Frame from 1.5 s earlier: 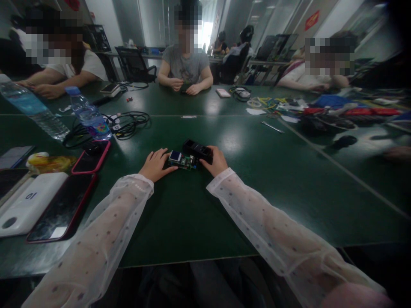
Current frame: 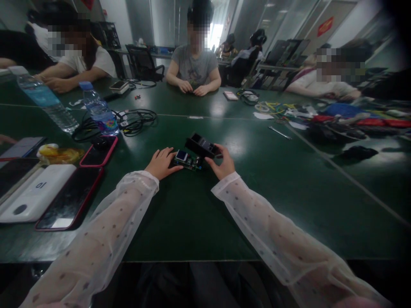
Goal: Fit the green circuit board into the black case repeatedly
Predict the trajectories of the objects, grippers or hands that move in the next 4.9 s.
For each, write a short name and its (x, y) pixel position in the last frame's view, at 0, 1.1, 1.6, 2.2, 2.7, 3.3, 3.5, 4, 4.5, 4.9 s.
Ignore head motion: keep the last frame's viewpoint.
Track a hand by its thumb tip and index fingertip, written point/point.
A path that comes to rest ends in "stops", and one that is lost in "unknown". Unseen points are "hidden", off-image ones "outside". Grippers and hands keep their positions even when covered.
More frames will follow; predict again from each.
black plastic case: (202, 147) (190, 161) (190, 161) (190, 161) (190, 161) (190, 161) (191, 160) (209, 145) (206, 151) (206, 151)
right hand: (207, 158)/(214, 145) (197, 171)/(198, 155) (197, 171)/(197, 155) (197, 171)/(198, 155) (197, 171)/(198, 155) (197, 171)/(198, 155) (198, 169)/(200, 155) (210, 156)/(219, 143) (209, 159)/(214, 148) (209, 160)/(214, 148)

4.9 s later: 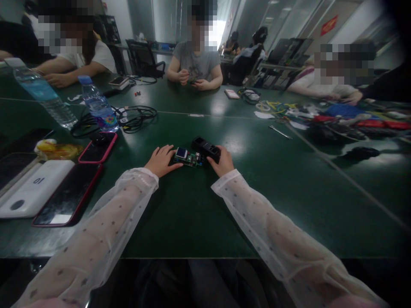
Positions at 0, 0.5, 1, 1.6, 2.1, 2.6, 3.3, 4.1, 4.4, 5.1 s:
black plastic case: (206, 149) (206, 149) (206, 149) (206, 149) (208, 147) (194, 152) (190, 158) stops
right hand: (209, 158)/(214, 146) (209, 158)/(214, 146) (209, 158)/(215, 146) (208, 158)/(215, 147) (210, 155)/(217, 144) (200, 163)/(205, 146) (197, 168)/(198, 151) stops

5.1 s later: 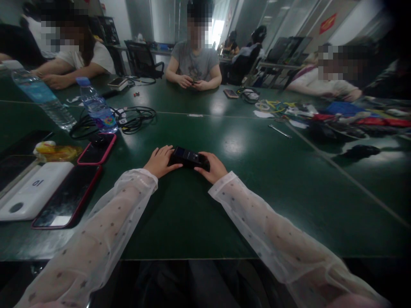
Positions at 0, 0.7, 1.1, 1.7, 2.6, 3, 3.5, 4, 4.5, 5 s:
black plastic case: (190, 158) (207, 142) (205, 149) (205, 148) (204, 149) (203, 148) (205, 149) (195, 150) (190, 159) (189, 159)
right hand: (196, 168)/(198, 153) (210, 153)/(218, 143) (209, 157)/(215, 146) (209, 158)/(214, 145) (210, 158)/(214, 144) (210, 157)/(213, 142) (209, 157)/(213, 145) (201, 161)/(207, 145) (196, 169)/(196, 153) (196, 169)/(197, 153)

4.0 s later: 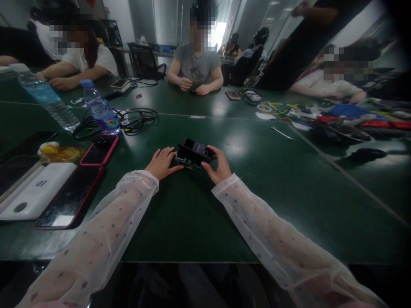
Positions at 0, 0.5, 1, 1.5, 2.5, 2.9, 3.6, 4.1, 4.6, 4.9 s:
black plastic case: (196, 152) (191, 161) (191, 160) (191, 161) (191, 161) (191, 161) (200, 148) (206, 152) stops
right hand: (203, 163)/(208, 146) (197, 171)/(198, 154) (197, 171)/(198, 154) (197, 171)/(198, 154) (198, 171)/(199, 154) (198, 171)/(199, 155) (206, 160)/(212, 145) (209, 159)/(215, 148) stops

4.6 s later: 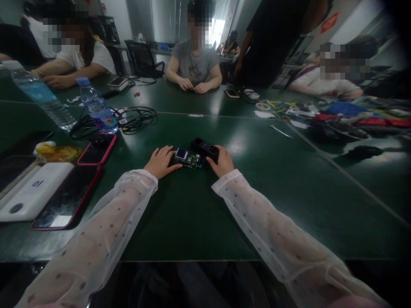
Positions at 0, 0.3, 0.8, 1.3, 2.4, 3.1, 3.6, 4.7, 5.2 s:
black plastic case: (205, 150) (205, 150) (204, 150) (205, 149) (205, 149) (204, 146) (193, 154) (189, 160) (189, 159)
right hand: (208, 158)/(213, 146) (208, 158)/(213, 146) (208, 158)/(214, 146) (208, 158)/(213, 145) (208, 159)/(213, 146) (208, 155)/(215, 142) (199, 165)/(203, 149) (196, 170)/(196, 153) (196, 171)/(197, 153)

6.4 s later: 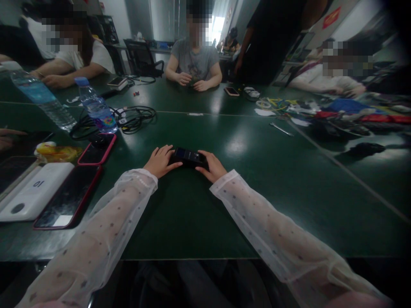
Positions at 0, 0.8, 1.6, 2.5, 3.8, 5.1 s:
black plastic case: (190, 158) (190, 158) (190, 158) (206, 148) stops
right hand: (197, 168)/(197, 151) (197, 168)/(197, 152) (197, 168)/(198, 152) (209, 156)/(214, 145) stops

